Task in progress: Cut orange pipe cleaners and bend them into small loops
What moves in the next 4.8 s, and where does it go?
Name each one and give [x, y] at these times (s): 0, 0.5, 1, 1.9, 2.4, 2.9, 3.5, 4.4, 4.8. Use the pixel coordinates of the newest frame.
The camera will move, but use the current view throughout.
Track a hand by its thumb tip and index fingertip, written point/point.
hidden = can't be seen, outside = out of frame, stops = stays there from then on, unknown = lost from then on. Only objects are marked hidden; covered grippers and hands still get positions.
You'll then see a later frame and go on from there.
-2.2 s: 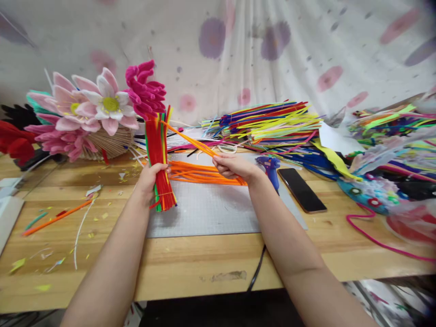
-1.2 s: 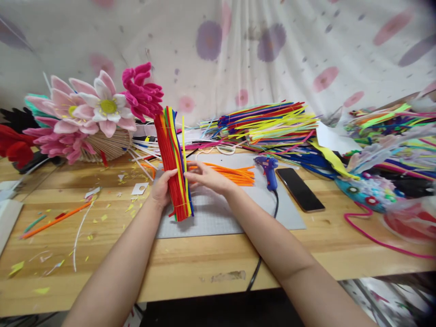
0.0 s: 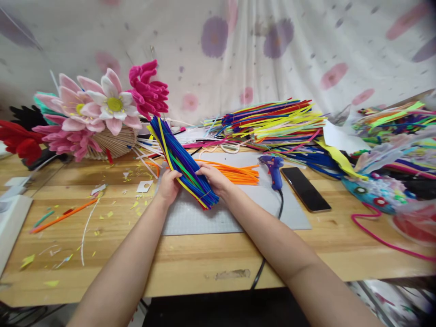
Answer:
multicolored pipe cleaner bundle: [182, 163] [178, 168] [181, 170] [185, 173] [183, 171] [184, 171] [187, 175] stops
right hand: [195, 174]/[191, 167] [185, 182]/[186, 167] [194, 177]/[195, 166] [194, 183]/[192, 167] [194, 178]/[193, 166] [194, 179]/[189, 168] [193, 179]/[192, 169] [199, 180]/[195, 165] [199, 181]/[196, 166]

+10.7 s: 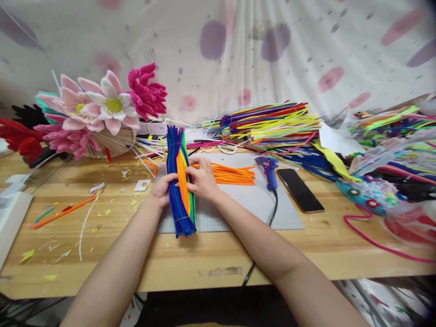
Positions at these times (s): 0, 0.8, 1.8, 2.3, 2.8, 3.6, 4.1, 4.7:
multicolored pipe cleaner bundle: [180, 182] [176, 181] [173, 178] [155, 175] [162, 175] [175, 186] [173, 190] [170, 196]
thick bunch of orange pipe cleaners: [183, 182] [187, 182] [197, 180] [217, 177] [206, 166] hidden hidden hidden
left hand: [182, 177]/[186, 173] [184, 178]/[184, 177] [177, 172]/[174, 172] [162, 168]/[159, 169] [161, 168]/[169, 162] [188, 188]/[181, 169] [195, 179]/[193, 173] [194, 165]/[192, 162]
right hand: [178, 184]/[182, 177] [184, 178]/[185, 181] [186, 170]/[188, 176] [223, 184]/[229, 187] [211, 171]/[210, 160] [178, 159]/[178, 161] [188, 152]/[191, 155] [190, 164]/[191, 162]

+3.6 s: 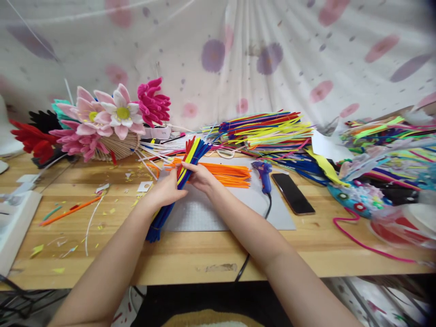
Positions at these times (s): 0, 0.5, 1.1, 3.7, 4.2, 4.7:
multicolored pipe cleaner bundle: [176, 188] [174, 192] [170, 199] [239, 118] stops
mostly yellow pipe cleaner bundle: [277, 134] [277, 134] [277, 134] [277, 134] [277, 134] [278, 123]
left hand: [188, 190]/[181, 172] [195, 181]/[193, 176] [194, 169]/[192, 166] [203, 152]/[203, 151] [210, 173]/[212, 164] [214, 170]/[210, 159]
right hand: [179, 162]/[179, 164] [189, 157]/[192, 159] [190, 167]/[191, 166] [246, 125]/[245, 121] [261, 150]/[256, 149] [266, 132]/[258, 130]

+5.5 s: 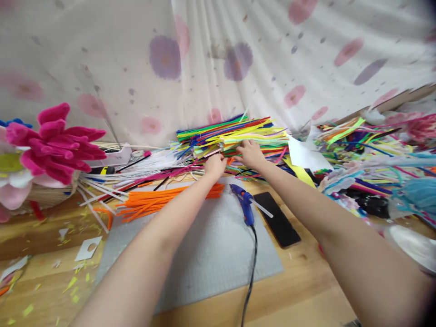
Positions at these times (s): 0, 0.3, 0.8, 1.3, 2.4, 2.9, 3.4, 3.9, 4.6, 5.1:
orange pipe cleaner: hidden hidden [232, 161] [233, 160] [222, 161] [218, 163] [214, 164] [180, 190] hidden hidden
left hand: [226, 159]/[225, 162] [228, 164]/[223, 160] [229, 164]/[225, 162] [228, 164]/[226, 163] [212, 165]/[213, 166] [210, 174]/[206, 166] [195, 175]/[196, 175] [147, 202]/[146, 199] [223, 160]/[222, 160] [219, 163]/[219, 164]

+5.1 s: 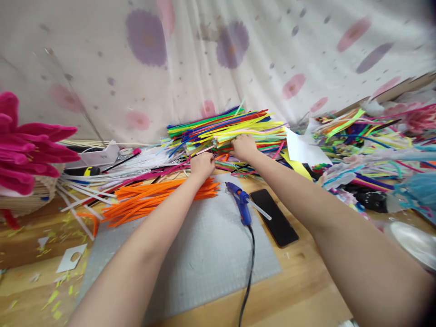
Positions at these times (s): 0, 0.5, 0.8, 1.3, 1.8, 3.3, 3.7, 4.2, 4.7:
orange pipe cleaner: [221, 157] [167, 188] hidden hidden hidden hidden hidden hidden hidden
orange pipe cleaner: hidden hidden hidden hidden [225, 155] [223, 156] [206, 162] [160, 191] hidden
left hand: [213, 160]/[213, 162] [131, 200]/[128, 204] [190, 175]/[190, 175] [216, 153]/[214, 153] [217, 154]/[217, 155] [219, 155]/[219, 159] [184, 172]/[182, 177] [107, 208]/[99, 217] [95, 206]/[95, 200]
right hand: [229, 152]/[234, 146] [228, 154]/[233, 146] [230, 152]/[234, 147] [231, 150]/[234, 146] [228, 148]/[234, 145] [228, 154]/[232, 148] [231, 152]/[233, 147] [232, 155]/[235, 150] [240, 161]/[245, 155]

